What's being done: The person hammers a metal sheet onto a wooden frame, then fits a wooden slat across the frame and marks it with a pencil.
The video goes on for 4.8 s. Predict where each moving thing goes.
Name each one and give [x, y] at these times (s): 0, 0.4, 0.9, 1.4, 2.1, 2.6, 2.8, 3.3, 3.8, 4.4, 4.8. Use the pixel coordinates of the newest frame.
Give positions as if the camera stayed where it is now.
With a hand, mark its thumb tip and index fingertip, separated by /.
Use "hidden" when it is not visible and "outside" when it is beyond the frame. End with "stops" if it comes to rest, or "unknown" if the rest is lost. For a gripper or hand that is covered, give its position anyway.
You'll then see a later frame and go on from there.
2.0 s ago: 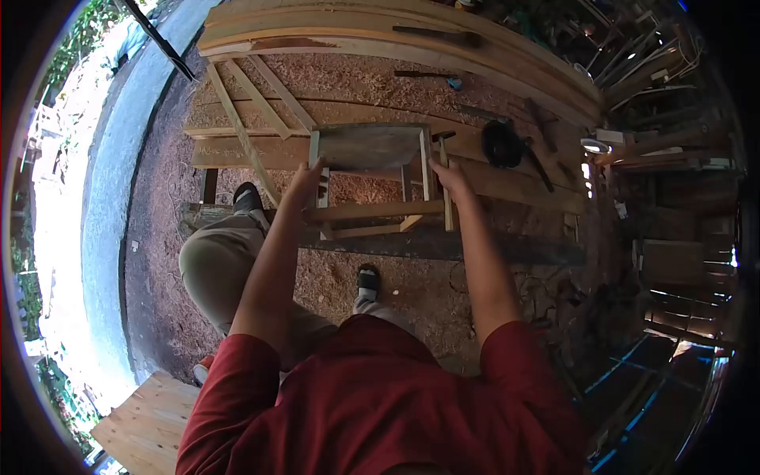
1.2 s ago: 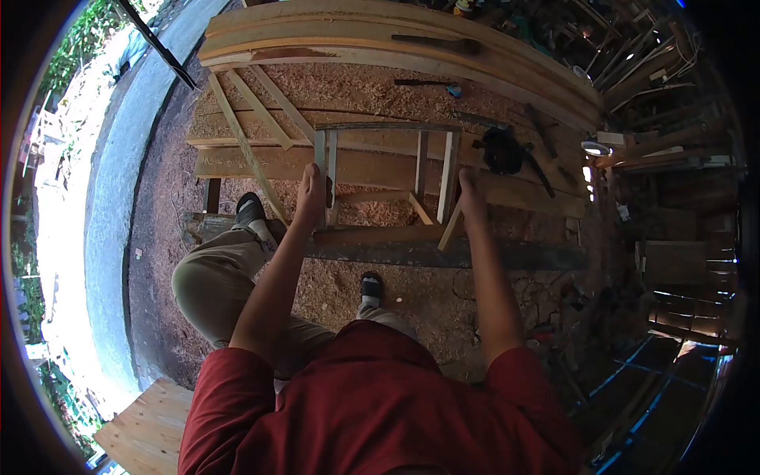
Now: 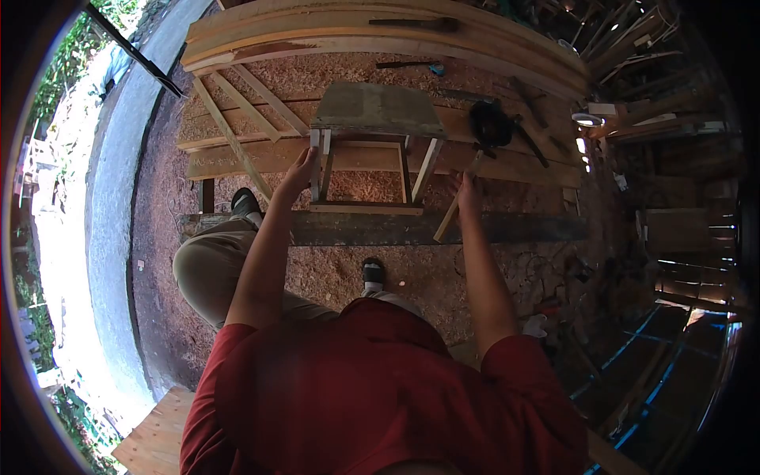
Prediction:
wooden frame with metal sheet top: [374, 142] [374, 144] [375, 173] stops
wooden-handled hammer: [463, 192] [465, 190] [446, 207] [467, 183] [439, 150] stops
left hand: [314, 147]/[315, 148] [312, 162]/[312, 158] [316, 228]/[315, 203] [303, 163]/[308, 168] [323, 151]/[322, 157] stops
right hand: [468, 168]/[460, 168] [464, 170]/[457, 172] [437, 186]/[438, 192] [463, 166]/[460, 171] [432, 151]/[436, 157] stops

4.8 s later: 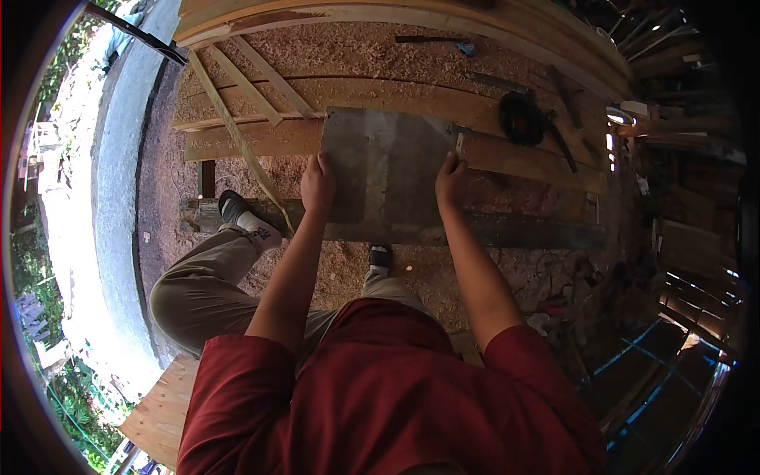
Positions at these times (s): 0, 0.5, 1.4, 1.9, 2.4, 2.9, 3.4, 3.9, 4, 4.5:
wooden-handled hammer: [458, 150] [459, 146] [465, 171] [365, 140] [340, 133] [333, 131] [322, 108] [334, 131] [334, 126] [462, 150]
left hand: [322, 154]/[322, 156] [327, 148]/[324, 158] [320, 177]/[322, 175] [312, 178]/[322, 173] [309, 176]/[320, 177] [310, 173]/[321, 175] [312, 175]/[323, 178] [311, 177]/[323, 181] [310, 174]/[321, 176] [317, 185]/[314, 179]
right hand: [449, 154]/[455, 165] [450, 150]/[456, 160] [462, 175]/[471, 175] [370, 159]/[377, 144] [346, 144]/[348, 128] [341, 145]/[347, 128] [328, 133]/[330, 115] [342, 145]/[345, 127] [343, 146]/[348, 131] [457, 163]/[466, 160]

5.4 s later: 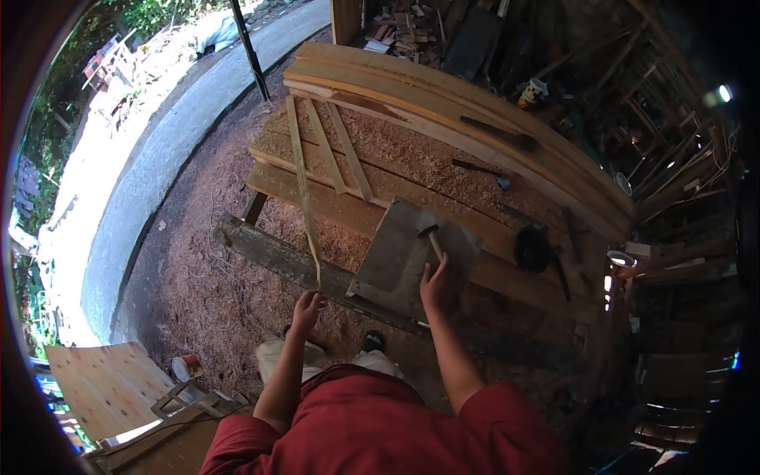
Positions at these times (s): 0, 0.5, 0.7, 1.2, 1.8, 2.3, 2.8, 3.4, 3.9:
wooden-handled hammer: [437, 247] [436, 245] [436, 245] [436, 245] [435, 245] [436, 252] [463, 384] outside [531, 462]
flat wooden slat: [349, 151] [349, 151] [349, 151] [348, 148] [304, 152] [336, 128] [479, 355] outside [536, 461]
left hand: [317, 292]/[321, 292] [278, 266]/[283, 266] [304, 237]/[308, 239] [358, 185]/[364, 193] [286, 183]/[299, 193] [259, 222]/[260, 210] [346, 372]/[356, 354] [339, 318]/[340, 312] [354, 268]/[358, 267]
right hand: [429, 264]/[445, 254] [430, 262]/[446, 251] [429, 261]/[445, 250] [429, 260]/[446, 247] [428, 262]/[445, 250] [434, 266]/[445, 258] [498, 367]/[493, 354] outside [533, 455]/[535, 451]

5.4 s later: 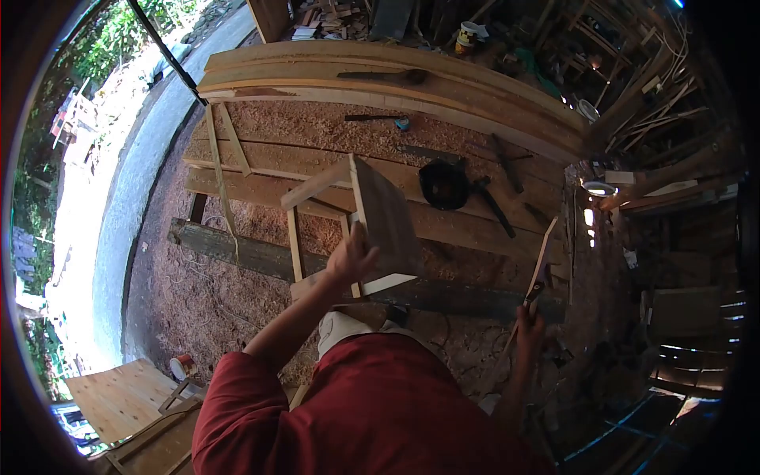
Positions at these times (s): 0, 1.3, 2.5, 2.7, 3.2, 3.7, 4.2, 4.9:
wooden frame with metal sheet top: [356, 228] [379, 241] [380, 230] [373, 234] [371, 234] [357, 231] stops
wooden-handled hammer: [531, 304] [513, 337] [449, 277] [448, 269] [442, 270] [433, 249] [374, 224] [447, 295]
flat wooden slat: [530, 294] [520, 306] [444, 245] [442, 234] [434, 228] [412, 228] [356, 219] [376, 239]
left hand: [377, 251]/[364, 236] [425, 206]/[406, 212] [319, 219]/[331, 230] [316, 218]/[324, 231] [318, 217]/[322, 225] [309, 213]/[305, 210] [304, 192]/[307, 186] [326, 195]/[321, 185]
right hand: [521, 308]/[523, 308] [505, 319]/[509, 323] [427, 248]/[437, 248] [424, 238]/[436, 236] [420, 241]/[433, 241] [408, 260]/[439, 245] [358, 243]/[388, 228] [425, 308]/[451, 303]

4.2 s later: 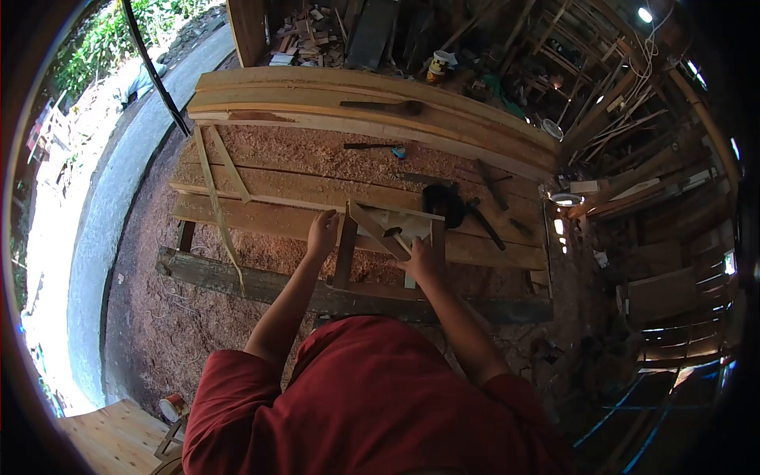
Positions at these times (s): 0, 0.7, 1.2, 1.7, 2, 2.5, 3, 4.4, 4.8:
wooden-handled hammer: [404, 245] [472, 301] [456, 323] [453, 327] [454, 326] [461, 319] [465, 312] [470, 311] [477, 306]
flat wooden slat: [386, 241] [406, 257] [396, 266] [396, 270] [395, 270] [403, 268] [403, 265] [405, 263] [407, 257]
left hand: [336, 216]/[335, 211] [353, 220]/[346, 210] [349, 218]/[344, 210] [348, 219]/[343, 208] [348, 219]/[343, 205] [350, 216]/[345, 206] [349, 217]/[344, 207] [352, 216]/[344, 204] [359, 222]/[360, 204]
right hand: [391, 263]/[416, 247] [455, 315]/[475, 308] [443, 338]/[459, 324] [440, 341]/[455, 327] [442, 340]/[455, 327] [450, 332]/[461, 318] [454, 327]/[468, 313] [462, 323]/[474, 310] [470, 317]/[481, 305]

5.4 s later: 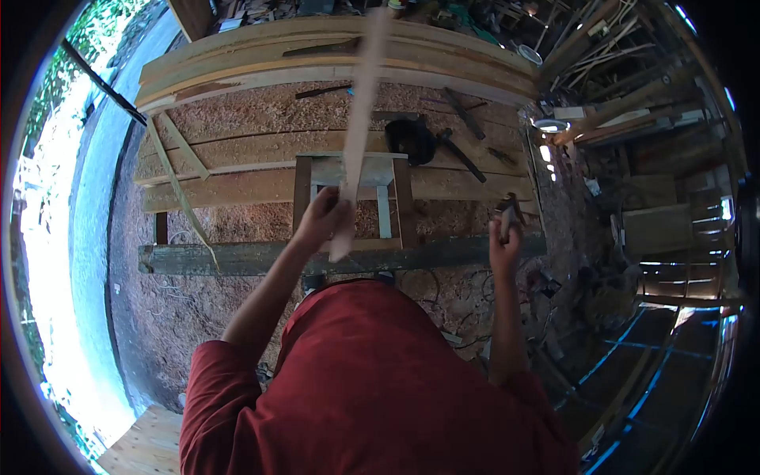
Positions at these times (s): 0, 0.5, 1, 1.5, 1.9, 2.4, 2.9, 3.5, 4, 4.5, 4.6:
wooden-handled hammer: [507, 221] [451, 256] [440, 244] [437, 237] [436, 238] [431, 240] [436, 238] [438, 239] [436, 252] stops
flat wooden slat: [359, 133] [354, 166] [362, 185] [362, 184] [366, 186] [369, 189] [380, 190] [382, 189] [368, 185] [353, 184] [349, 181]
left hand: [345, 202]/[346, 195] [382, 205]/[377, 202] [379, 207]/[373, 206] [381, 209]/[374, 209] [387, 211]/[378, 207] [397, 219]/[390, 213] [396, 218]/[392, 216] [394, 220]/[391, 221] [380, 211]/[375, 212] [295, 143]/[289, 151] [294, 135]/[291, 143]
right hand: [493, 224]/[499, 219] [445, 262]/[454, 264] [428, 252]/[438, 252] [421, 247]/[431, 237] [422, 247]/[430, 240] [417, 248]/[424, 239] [423, 246]/[427, 239] [425, 246]/[430, 240] [418, 245]/[423, 239] stops

